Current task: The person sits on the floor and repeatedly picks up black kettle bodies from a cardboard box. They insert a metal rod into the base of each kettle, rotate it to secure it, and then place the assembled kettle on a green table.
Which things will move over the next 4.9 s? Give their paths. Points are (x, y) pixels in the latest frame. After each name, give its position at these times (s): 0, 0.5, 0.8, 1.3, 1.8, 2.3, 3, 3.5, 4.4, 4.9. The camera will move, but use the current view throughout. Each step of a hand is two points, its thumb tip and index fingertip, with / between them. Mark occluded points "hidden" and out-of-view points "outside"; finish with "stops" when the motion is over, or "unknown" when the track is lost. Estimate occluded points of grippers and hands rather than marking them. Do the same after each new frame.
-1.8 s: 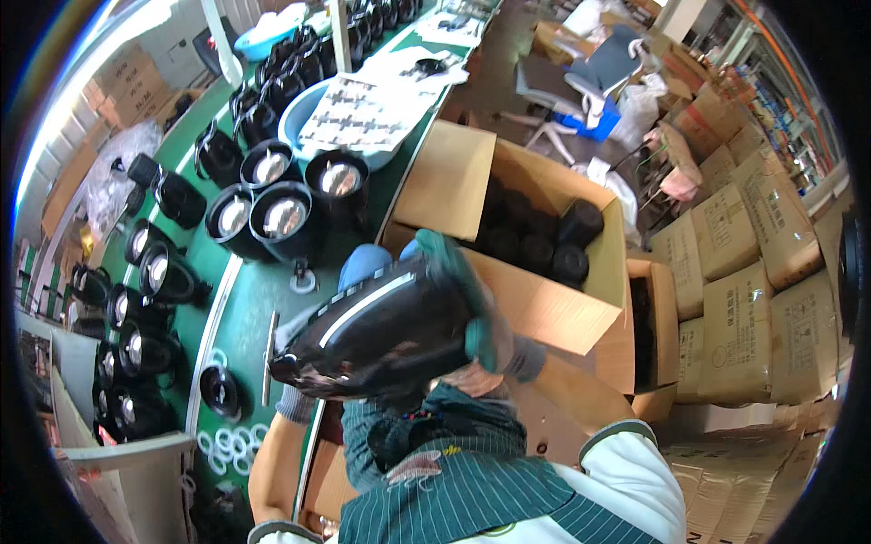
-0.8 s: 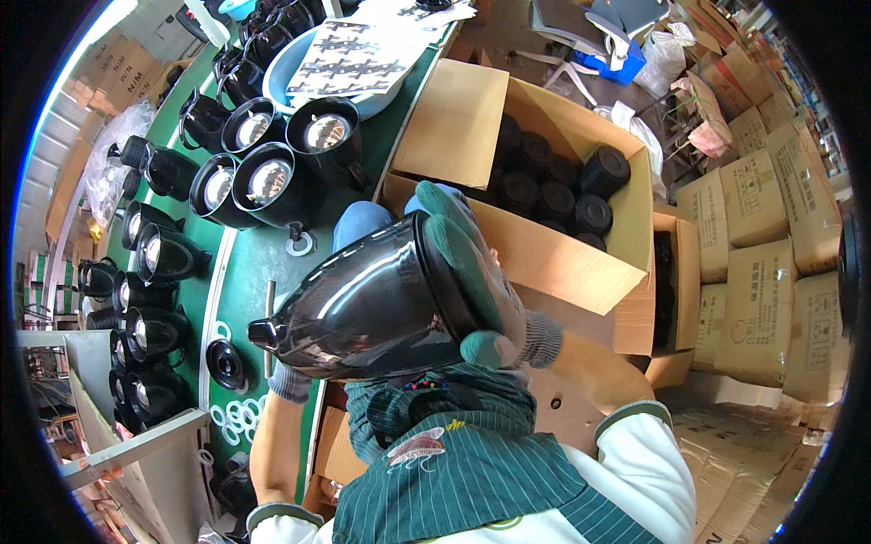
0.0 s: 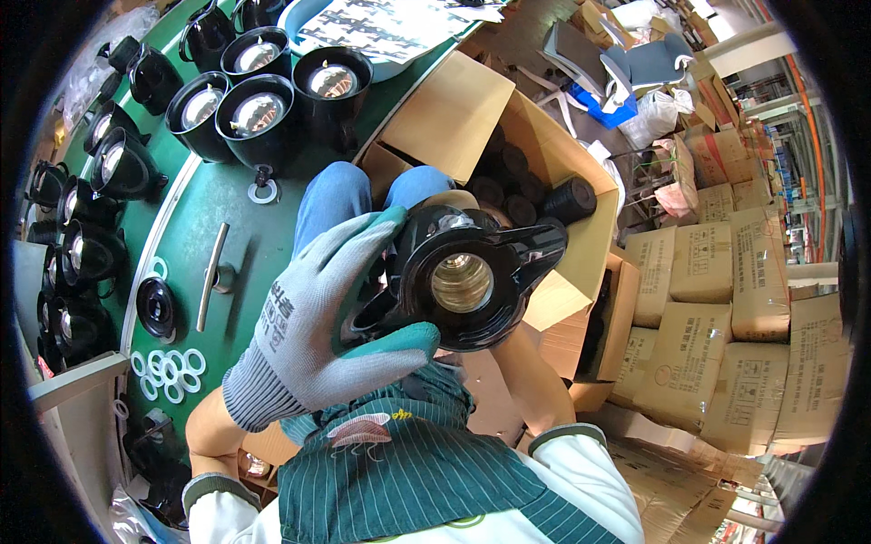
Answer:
black kettle body: (460, 276) (434, 248) (417, 217) (403, 273) (420, 309) (420, 294) (373, 282) (353, 312) stops
metal T-handle wrench: (215, 277) (215, 277) (215, 277) (215, 277) (215, 277) (215, 277) (231, 240) (378, 245) (350, 251) (333, 256)
round black base cap: hidden hidden hidden hidden hidden hidden (375, 266) (397, 287) (348, 309) (338, 298)
left hand: (409, 366)/(389, 224) (370, 311)/(330, 219) (398, 283)/(351, 222) (368, 345)/(370, 320) (371, 387)/(383, 346) (434, 312)/(396, 261) (241, 268)/(219, 237) (370, 294)/(335, 224) (332, 241)/(354, 198) (406, 225)/(420, 216)
right hand: (495, 231)/(443, 216) (508, 218)/(472, 195) (553, 235)/(513, 190) (473, 274)/(449, 244) (445, 289)/(423, 265) (486, 275)/(449, 253) (422, 254)/(403, 215) (405, 198)/(368, 175) (441, 305)/(424, 319) (366, 411)/(384, 379)

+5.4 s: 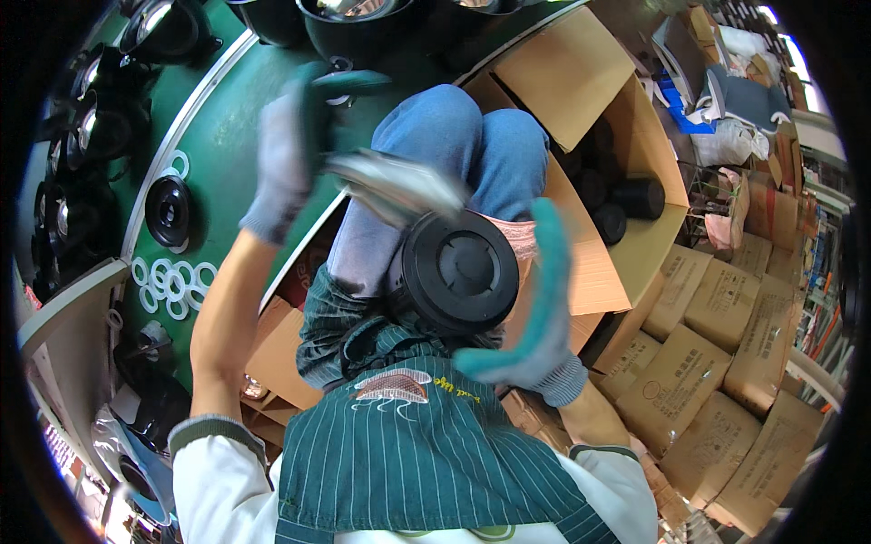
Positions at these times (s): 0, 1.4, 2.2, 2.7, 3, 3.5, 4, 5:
black kettle body: (453, 276) outside outside stops
black kettle body: hidden (149, 28) (116, 128) (469, 190) (430, 183) (246, 183) (368, 186) (463, 270)
metal T-handle wrench: (395, 186) (257, 146) stops
round black base cap: hidden hidden hidden hidden hidden hidden (587, 153) (575, 305)
left hand: (306, 106)/(340, 100) outside (108, 240)/(90, 188) (291, 195)/(289, 128) (308, 143)/(315, 121) (299, 175)/(301, 163) (337, 179)/(341, 165) (414, 231)/(432, 194)
right hand: (462, 382)/(480, 261) (532, 101)/(479, 87) (276, 215)/(223, 69) (547, 316)/(594, 261) (551, 352)/(569, 292) (518, 171)/(532, 144) (573, 169)/(601, 144) (516, 375)/(633, 252)

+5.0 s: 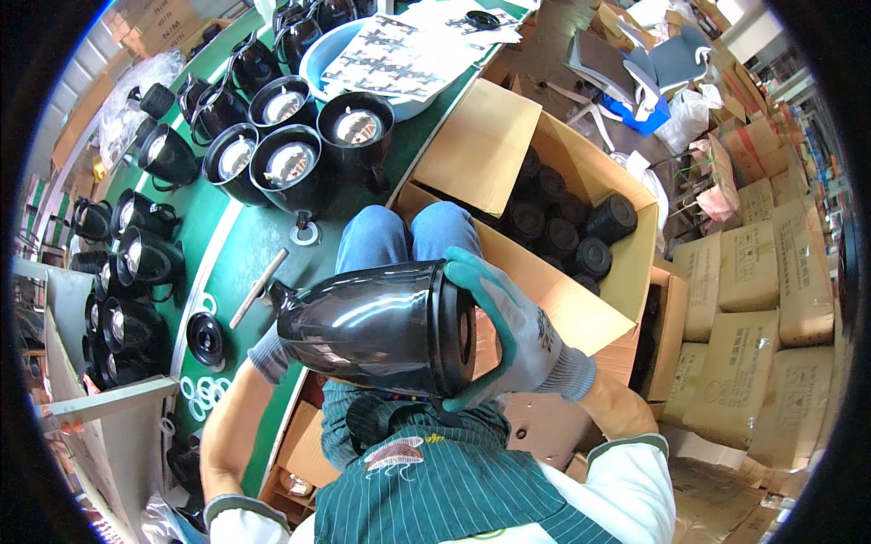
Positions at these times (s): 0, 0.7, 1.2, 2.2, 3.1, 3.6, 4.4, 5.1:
black kettle body: (365, 326) (365, 320) (348, 316) (353, 332) (336, 307) (189, 179) (201, 140) (201, 140)
black kettle body: (166, 154) (166, 154) (166, 154) (166, 154) (166, 154) (166, 154) (129, 129) (317, 325)
round black base cap: (457, 329) (465, 308) (440, 296) (443, 340) (427, 277) hidden hidden hidden
left hand: (354, 316)/(362, 289) (301, 303)/(306, 280) (294, 307)/(293, 281) (292, 302)/(302, 289) (270, 307)/(270, 274) (174, 176)/(163, 174) (133, 152)/(124, 139) (232, 341)/(228, 283)
right hand: (455, 405)/(461, 269) (462, 335)/(464, 269) (442, 362)/(456, 250) (436, 417)/(422, 279) (456, 296)/(429, 268) (426, 290)/(411, 284) (416, 288)/(405, 285) (396, 353)/(372, 294)

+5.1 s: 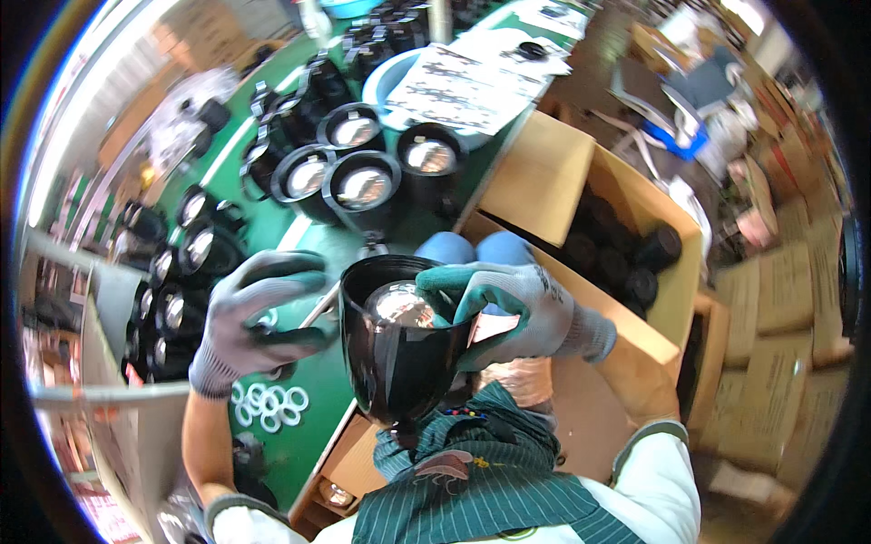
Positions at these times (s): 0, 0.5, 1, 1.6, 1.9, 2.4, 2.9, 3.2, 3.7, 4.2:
black kettle body: (401, 340) (447, 310) (379, 317) (413, 335) (439, 323) (440, 345) (434, 349) (432, 337) stops
round black base cap: hidden hidden hidden (587, 227) (535, 286) (529, 324) (527, 344) (515, 312) (505, 307) (523, 308)
left hand: (315, 351)/(321, 296) (387, 308)/(383, 277) (400, 320)/(395, 304) (406, 333)/(404, 324) (385, 314)/(394, 308) (374, 324)/(379, 310) (379, 324)/(380, 306) (370, 323)/(368, 298) (371, 323)/(364, 301) (363, 321)/(356, 296)
right hand: (476, 366)/(460, 312) (530, 372)/(534, 344) (564, 272)/(578, 266) (575, 257)/(599, 213) (549, 327)/(535, 224) (534, 355)/(512, 276) (531, 367)/(529, 277) (506, 334)/(503, 279) (508, 334)/(497, 276) (511, 327)/(522, 288)

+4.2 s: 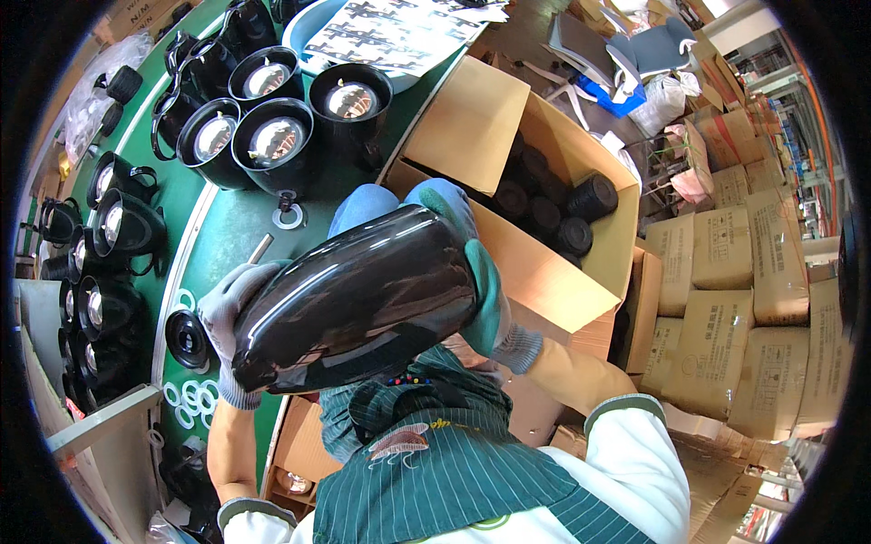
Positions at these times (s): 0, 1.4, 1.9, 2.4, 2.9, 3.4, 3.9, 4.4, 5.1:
black kettle body: (357, 302) (467, 285) (404, 326) (396, 345) stops
metal T-handle wrench: (256, 256) (256, 256) (253, 268) (417, 283) (416, 296) (396, 293) (408, 287) (406, 323) (389, 278)
round black base cap: (463, 265) (548, 237) (407, 305) (427, 323) (405, 335) (397, 336) (389, 310) (379, 347) (406, 322)
left hand: (285, 297)/(275, 268) (420, 405)/(405, 369) (263, 281)/(243, 258) (400, 321)/(393, 259) (383, 252)/(388, 239) (434, 236)/(446, 238) (491, 230)/(503, 241) (416, 291)/(394, 276) (425, 309)/(367, 278)
right hand: (451, 287)/(459, 244) (555, 238)/(503, 209) (463, 272)/(431, 228) (464, 233)/(421, 229) (478, 297)/(440, 320) (460, 400)/(461, 372) (378, 410)/(405, 382) (480, 327)/(421, 334) (406, 210)/(372, 218)

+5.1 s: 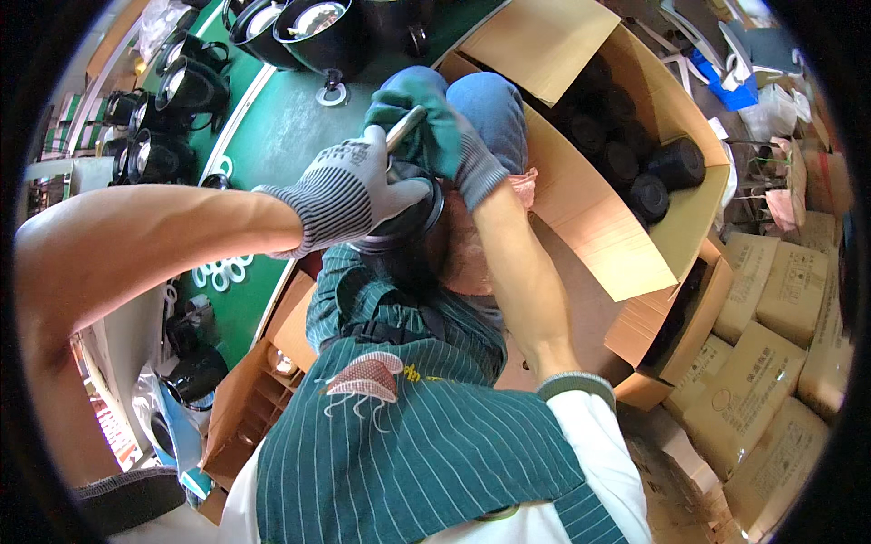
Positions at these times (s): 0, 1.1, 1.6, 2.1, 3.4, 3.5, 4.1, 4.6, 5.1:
metal T-handle wrench: (388, 147) (354, 153) (332, 129) (285, 41) (385, 124) (383, 133) (412, 132) (385, 109) (346, 79)
round black base cap: (408, 207) (395, 220) (418, 250) (387, 202) (409, 209) (401, 211) (409, 221) (390, 224) (402, 236)
left hand: (422, 190)/(372, 150) (405, 203)/(411, 144) (439, 245)/(466, 195) (404, 188)/(435, 141) (375, 200)/(378, 152) (380, 195)/(379, 154) (402, 191)/(405, 163) (366, 180)/(384, 152) (474, 148)/(447, 167)
right hand: (431, 88)/(395, 94) (486, 122)/(478, 179) (409, 343)/(426, 306) (369, 238)/(426, 226) (475, 67)/(479, 130) (460, 70)/(468, 131) (483, 127)/(476, 187) (487, 146)/(487, 209) (428, 324)/(466, 287)

